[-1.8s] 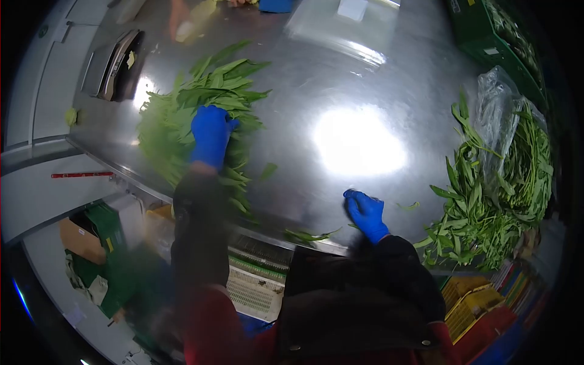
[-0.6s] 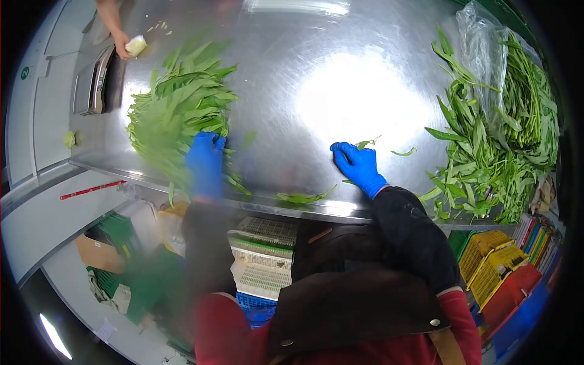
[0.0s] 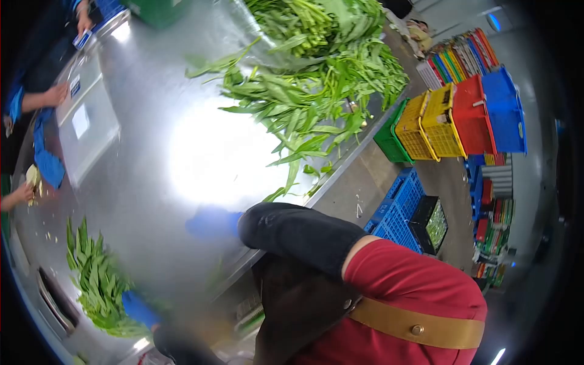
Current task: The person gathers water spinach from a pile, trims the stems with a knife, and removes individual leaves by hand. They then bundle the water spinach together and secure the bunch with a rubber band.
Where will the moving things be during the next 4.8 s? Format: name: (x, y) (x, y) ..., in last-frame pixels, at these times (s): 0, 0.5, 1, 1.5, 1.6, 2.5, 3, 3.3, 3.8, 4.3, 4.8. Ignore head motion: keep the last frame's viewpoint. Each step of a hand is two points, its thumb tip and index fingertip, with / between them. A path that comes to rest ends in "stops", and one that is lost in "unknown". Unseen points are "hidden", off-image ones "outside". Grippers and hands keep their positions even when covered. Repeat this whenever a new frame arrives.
bunch of water spinach: (265, 102) (265, 102) (265, 102) (298, 117) (288, 111) (302, 119) (318, 111) (327, 103) (336, 98) outside outside
left hand: (129, 293)/(124, 292) (131, 301)/(127, 301) (312, 134)/(295, 114) (326, 106)/(324, 93) (323, 108)/(316, 97) (347, 107)/(338, 98) (362, 92)/(356, 89) (375, 77)/(368, 76) (383, 71)/(371, 71) (385, 1)/outside outside
right hand: (194, 232)/(195, 229) (213, 219)/(205, 219) (356, 104)/(354, 85) (378, 101)/(376, 86) (369, 101)/(362, 86) (350, 84)/(340, 70) (361, 75)/(355, 75) (365, 70)/(360, 73) (368, 54)/(361, 55) (374, 67)/(368, 67) (381, 94)/(380, 92)

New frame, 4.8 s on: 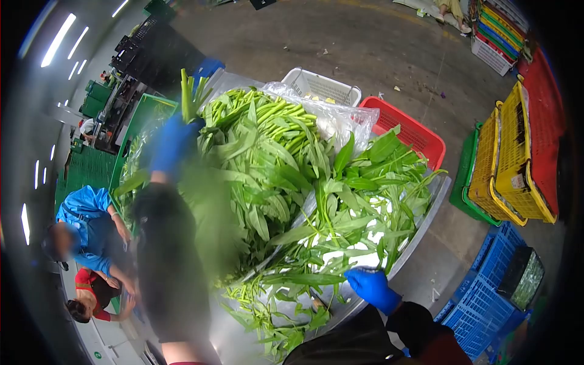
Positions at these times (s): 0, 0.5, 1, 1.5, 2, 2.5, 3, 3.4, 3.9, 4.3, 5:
bunch of water spinach: (190, 151) (221, 135) (218, 133) (189, 135) (219, 140) (190, 147) (164, 187) (189, 247) (178, 329) (232, 356) (241, 352)
curved knife with wooden handle: (316, 299) (316, 299) (316, 299) (316, 299) (316, 299) (316, 299) (316, 299) (316, 299) (316, 295) (316, 292) (251, 338)
left hand: (198, 120)/(193, 121) (241, 117)/(234, 101) (234, 127)/(234, 114) (185, 126)/(186, 116) (236, 126)/(240, 111) (179, 133)/(180, 135) (144, 181)/(139, 167) (187, 252)/(166, 227) (172, 342)/(156, 329) (229, 352)/(229, 346) (235, 341)/(238, 332)
right hand: (350, 278)/(349, 274) (349, 280)/(345, 274) (346, 278)/(345, 272) (348, 278)/(346, 273) (347, 278)/(345, 271) (347, 278)/(347, 273) (319, 267)/(320, 246) (207, 278)/(200, 251) (274, 311)/(274, 296) (316, 312)/(317, 303) (257, 353)/(247, 345)

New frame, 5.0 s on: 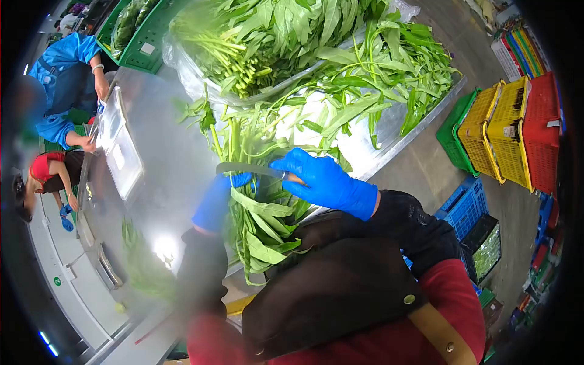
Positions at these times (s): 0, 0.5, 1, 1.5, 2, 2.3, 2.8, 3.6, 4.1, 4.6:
bunch of water spinach: (248, 199) (257, 195) (254, 189) (213, 176) (170, 209) (201, 209) (235, 221) (256, 212) (227, 231) (257, 245)
curved knife with wooden handle: (269, 172) (270, 162) (322, 159) (332, 164) (331, 162) (331, 155) stops
left hand: (246, 175)/(248, 166) (258, 175)/(260, 164) (258, 172)/(258, 163) (221, 172)/(209, 150) (164, 197)/(152, 189) (152, 214)/(148, 193) (210, 220)/(215, 207) (246, 222)/(252, 207) (221, 257)/(222, 242) (266, 272)/(259, 239)
right hand: (288, 186)/(278, 167) (287, 170)/(291, 161) (325, 168)/(331, 163) (336, 175)/(337, 166) (333, 173)/(337, 162) (244, 213)/(225, 148) (237, 228)/(229, 208) (257, 216)/(254, 198) (257, 247)/(259, 254) (267, 201)/(264, 201)

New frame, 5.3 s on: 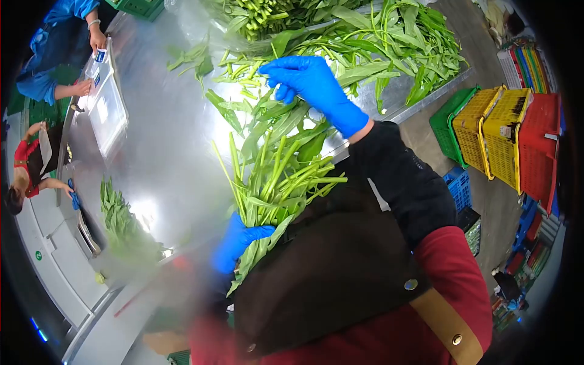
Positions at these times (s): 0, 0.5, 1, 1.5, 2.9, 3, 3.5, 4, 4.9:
left hand: (273, 232)/(264, 197) (280, 231)/(269, 197) (274, 225)/(264, 199) (282, 229)/(268, 197) (253, 220)/(241, 195) (252, 221)/(245, 199) (253, 222)/(251, 202) (250, 221)/(248, 198) (262, 217)/(265, 189)
right hand: (270, 73)/(265, 73) (259, 170)/(260, 168) (281, 157)/(279, 125) (279, 181)/(269, 175) (290, 144)/(279, 140) (304, 102)/(301, 98) (290, 172)/(286, 171) (314, 129)/(307, 108) (299, 96)/(289, 94)

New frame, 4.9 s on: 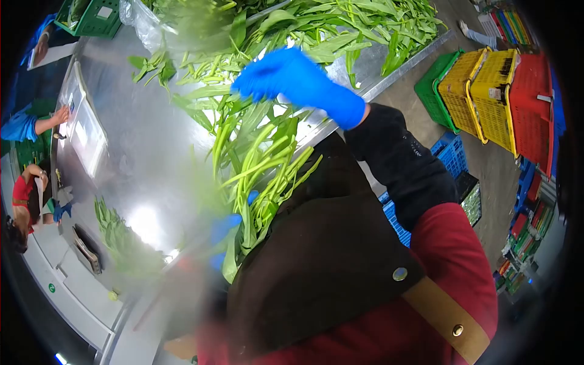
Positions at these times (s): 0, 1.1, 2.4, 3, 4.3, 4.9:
bunch of water spinach: (254, 196) (260, 197) (264, 194) (242, 194) (252, 204) (247, 206)
left hand: (239, 216)/(240, 186) (247, 223)/(248, 194) (258, 231)/(249, 195) (243, 223)/(230, 189) (240, 227)/(234, 205) (244, 229)/(231, 201)
right hand: (250, 87)/(240, 87) (260, 175)/(261, 182) (255, 110)/(252, 124) (254, 186)/(263, 189) (294, 95)/(280, 91) (262, 189)/(260, 167)

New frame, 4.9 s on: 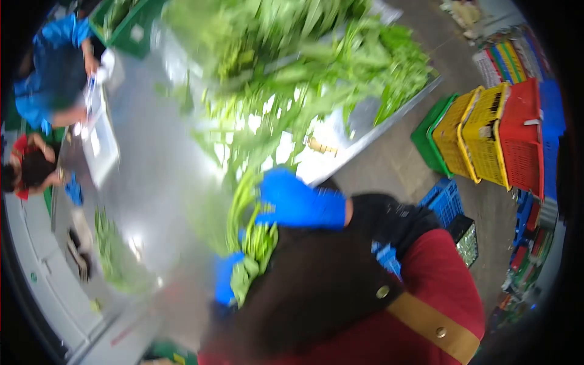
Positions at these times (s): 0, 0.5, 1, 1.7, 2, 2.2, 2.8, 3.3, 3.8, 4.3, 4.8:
bunch of water spinach: (246, 233) (238, 222) (236, 222) (241, 227) (235, 231) (232, 234) (240, 224) (245, 227) (244, 229) (251, 232) (249, 233)
right hand: (261, 218)/(261, 200) (255, 206)/(272, 189) (258, 214)/(276, 197) (266, 202)/(273, 199) (259, 200)/(261, 196) (259, 200)/(258, 195) (326, 95)/(306, 87) (265, 169)/(252, 166) (265, 199)/(257, 202) (280, 200)/(273, 207) (274, 211)/(267, 208)

